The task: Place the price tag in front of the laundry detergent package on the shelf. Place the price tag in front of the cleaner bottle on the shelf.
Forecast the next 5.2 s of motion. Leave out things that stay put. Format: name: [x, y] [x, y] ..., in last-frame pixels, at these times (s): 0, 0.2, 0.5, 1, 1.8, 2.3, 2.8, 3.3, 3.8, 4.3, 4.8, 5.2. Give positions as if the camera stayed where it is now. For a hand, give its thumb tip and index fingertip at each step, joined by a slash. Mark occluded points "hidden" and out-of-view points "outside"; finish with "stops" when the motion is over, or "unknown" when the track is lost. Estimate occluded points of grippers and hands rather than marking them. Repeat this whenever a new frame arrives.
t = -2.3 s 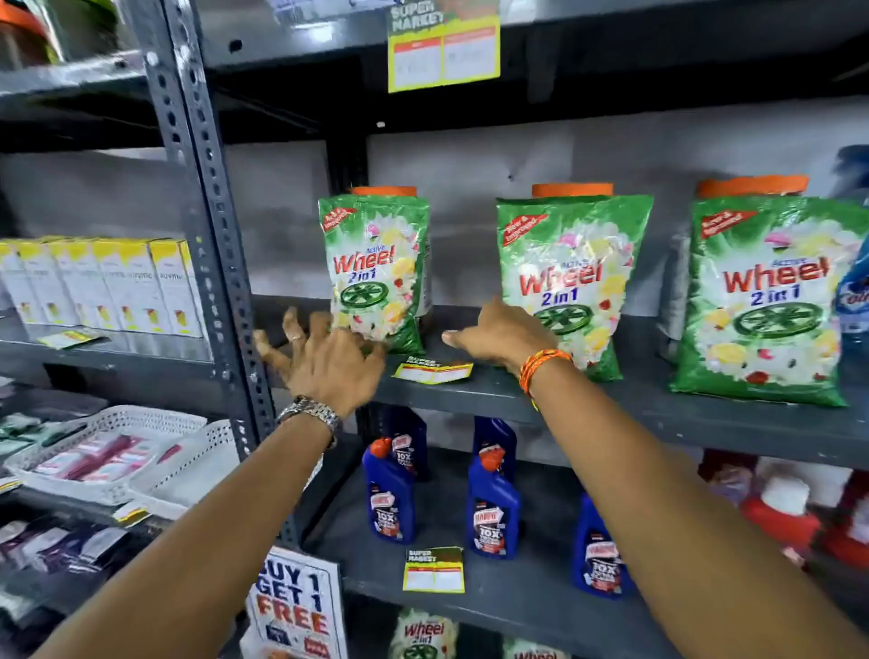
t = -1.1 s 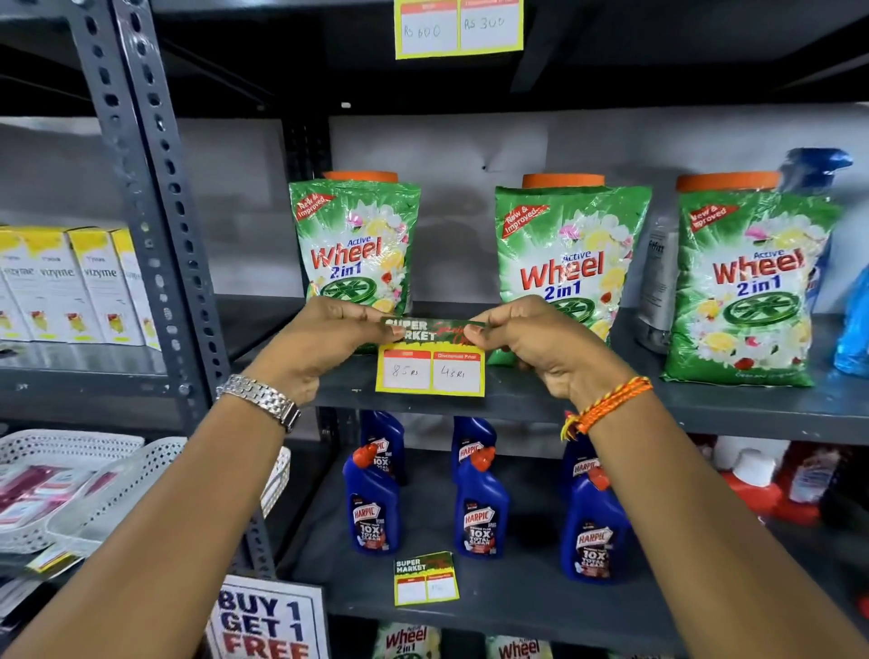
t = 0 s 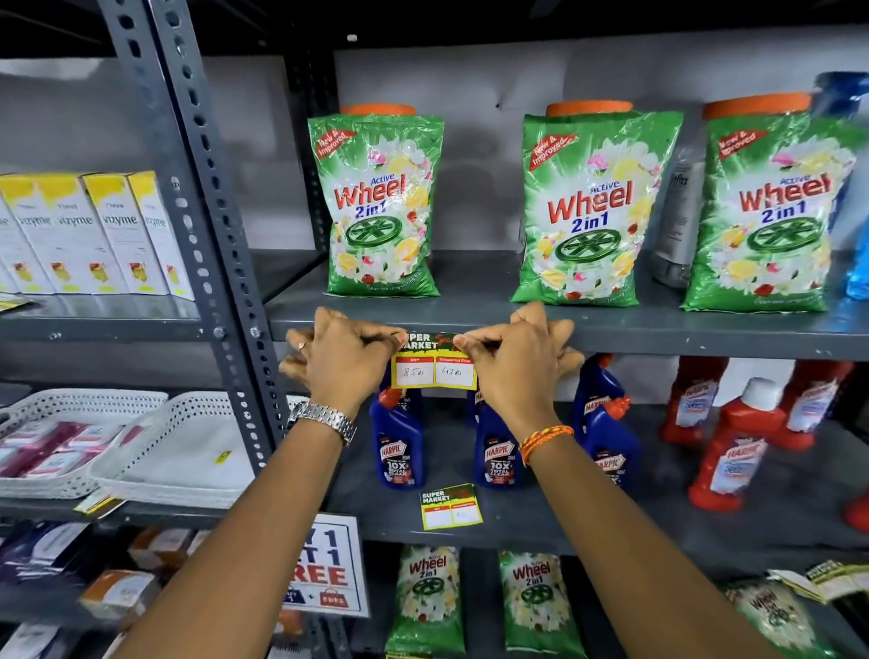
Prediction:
yellow price tag marked 85/42: [434, 360] [436, 355] [435, 353] [435, 355] [439, 355] [438, 355] [435, 355] [433, 356] [467, 366] hidden hidden hidden
left hand: [400, 334]/[402, 333] [403, 324]/[403, 326] [400, 322]/[402, 322] [402, 328]/[395, 331] [408, 327]/[371, 325] [379, 310]/[375, 311] [360, 334]/[361, 302] [358, 333]/[361, 305] [452, 318]/[422, 269] outside outside outside
right hand: [460, 335]/[467, 337] [462, 326]/[469, 329] [465, 324]/[472, 328] [470, 329]/[474, 333] [465, 330]/[498, 346] [472, 332]/[492, 312] [419, 329]/[445, 315] [413, 325]/[445, 323] [678, 282]/[675, 276] outside outside outside

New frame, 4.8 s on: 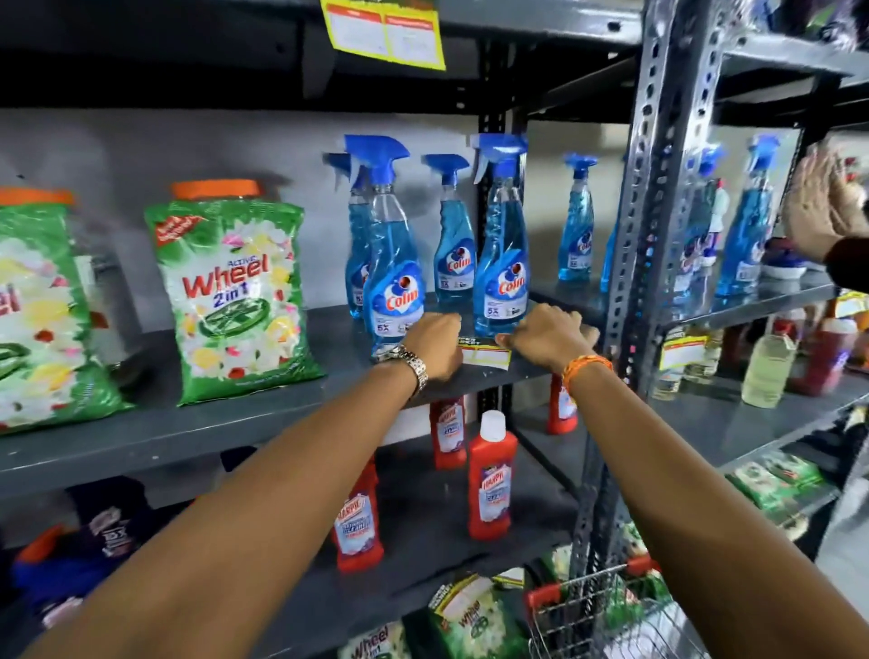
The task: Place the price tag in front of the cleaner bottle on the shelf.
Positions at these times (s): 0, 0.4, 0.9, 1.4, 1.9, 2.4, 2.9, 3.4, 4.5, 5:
yellow supermarket price tag: [482, 353] [485, 354] [476, 345] [468, 385] [478, 410] [483, 398] stops
left hand: [447, 348]/[448, 328] [450, 335]/[452, 331] [454, 310]/[450, 315] [456, 348]/[437, 343] [456, 385]/[436, 379] [470, 369]/[444, 369] [462, 376]/[437, 378] [460, 378]/[423, 371] [407, 389]/[385, 370] [400, 387]/[381, 362]
right hand: [488, 335]/[516, 338] [503, 343]/[513, 339] [508, 329]/[509, 331] [487, 354]/[490, 353] [504, 382]/[502, 385] [518, 370]/[511, 369] [521, 373]/[524, 377] [522, 367]/[524, 365] [482, 369]/[491, 353] [519, 370]/[523, 355]

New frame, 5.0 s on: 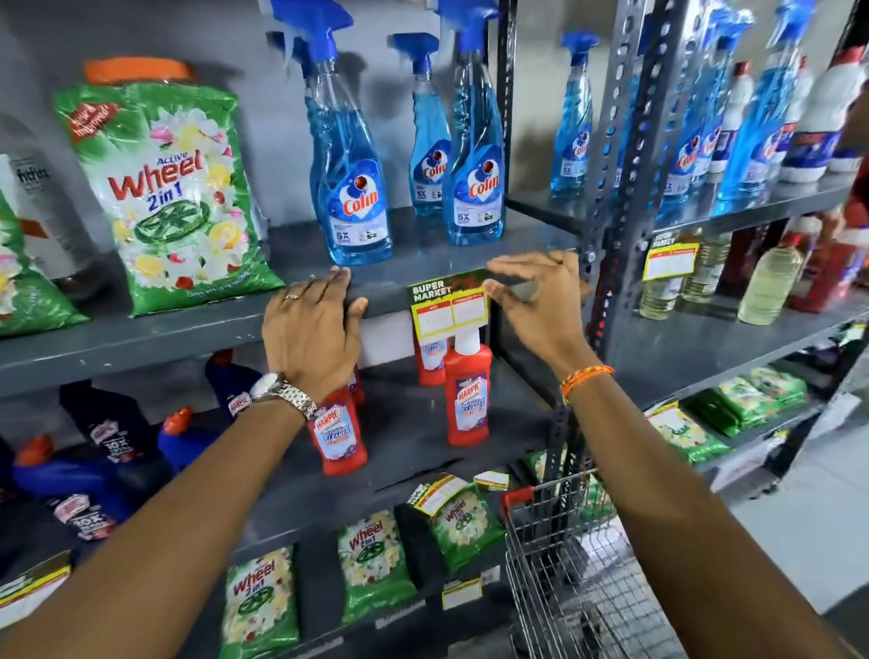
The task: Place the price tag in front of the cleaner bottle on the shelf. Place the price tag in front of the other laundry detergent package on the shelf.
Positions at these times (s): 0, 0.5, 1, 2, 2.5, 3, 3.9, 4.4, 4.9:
left hand: [357, 300]/[340, 275] [378, 453]/[380, 432] [417, 515]/[418, 512] [413, 507]/[412, 508] [409, 505]/[406, 505] [405, 494]/[401, 494] [407, 500]/[393, 501] [362, 550]/[348, 494] [357, 554]/[349, 495]
right hand: [484, 281]/[490, 266] [481, 459]/[481, 440] [439, 490]/[437, 477] [458, 491]/[460, 488] [455, 494]/[460, 485] [456, 485]/[460, 479] [463, 486]/[470, 479] [433, 492]/[445, 473] [431, 485]/[450, 478]

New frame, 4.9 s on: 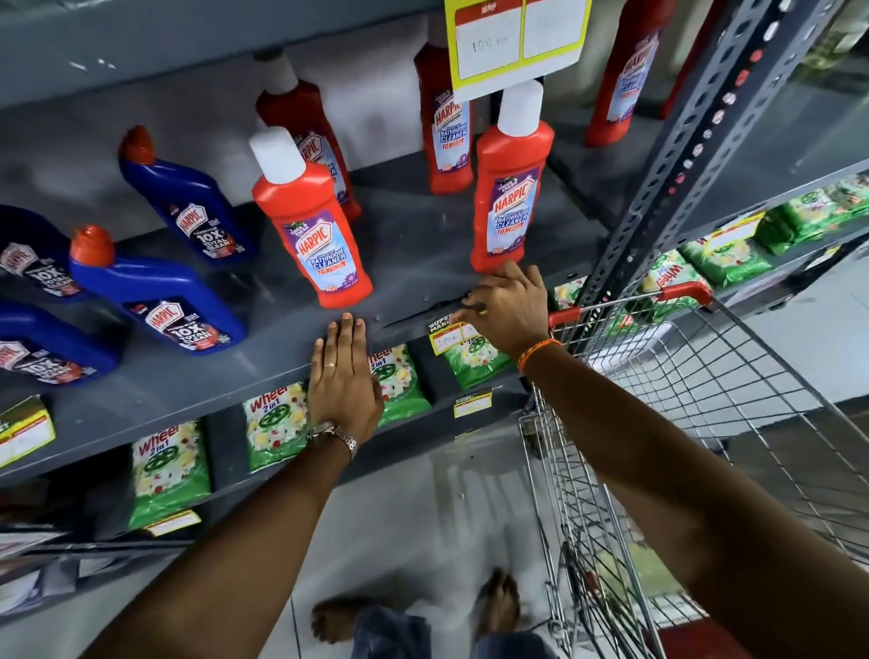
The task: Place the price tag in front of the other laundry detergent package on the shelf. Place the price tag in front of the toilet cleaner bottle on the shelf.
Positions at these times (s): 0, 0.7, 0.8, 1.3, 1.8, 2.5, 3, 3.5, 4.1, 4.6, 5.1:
yellow supermarket price tag: [24, 431] [24, 431] [24, 431] [24, 431] [34, 428] [29, 437] [29, 467] [39, 503] [38, 488] stops
left hand: [370, 386]/[353, 326] [297, 411]/[263, 358] [249, 427]/[212, 375] outside outside outside outside outside outside outside outside
right hand: [452, 315]/[473, 306] [431, 300]/[425, 300] [389, 313]/[387, 311] [62, 412]/[77, 389] [12, 420]/[42, 411] [13, 423]/[40, 413] [4, 448]/[19, 445] [29, 481]/[36, 485] [21, 476]/[33, 473] [43, 473]/[51, 479] [54, 487]/[58, 478]

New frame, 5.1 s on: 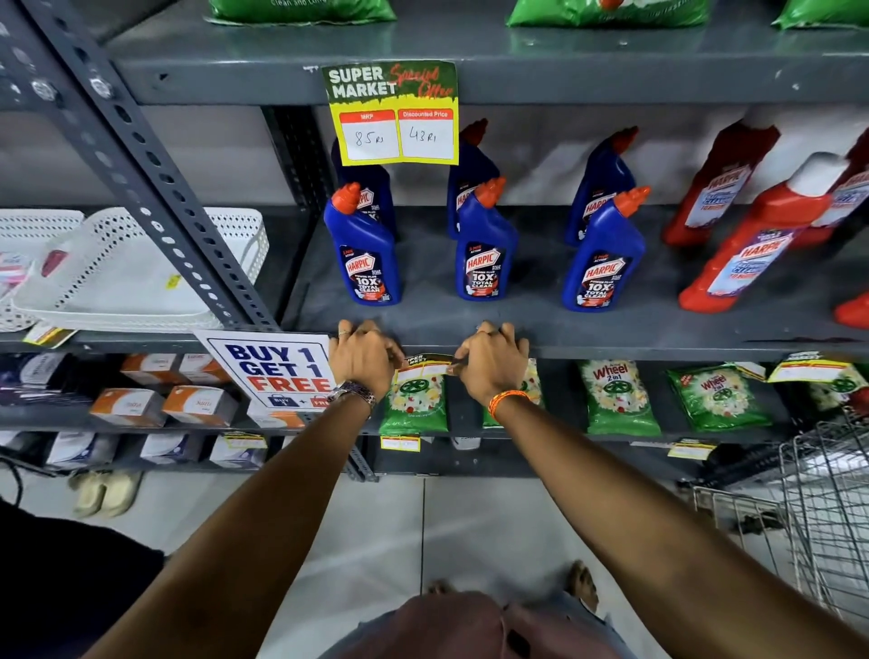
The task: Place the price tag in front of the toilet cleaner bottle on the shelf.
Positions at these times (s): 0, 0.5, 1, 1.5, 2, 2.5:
left hand: [397, 354]/[400, 359] [401, 350]/[402, 355] [400, 347]/[397, 347] [395, 348]/[377, 351] [390, 363]/[365, 315] [389, 369]/[368, 317]
right hand: [461, 369]/[463, 364] [460, 360]/[458, 357] [460, 355]/[464, 356] [456, 354]/[472, 353] [430, 352]/[440, 332] [434, 345]/[452, 348]

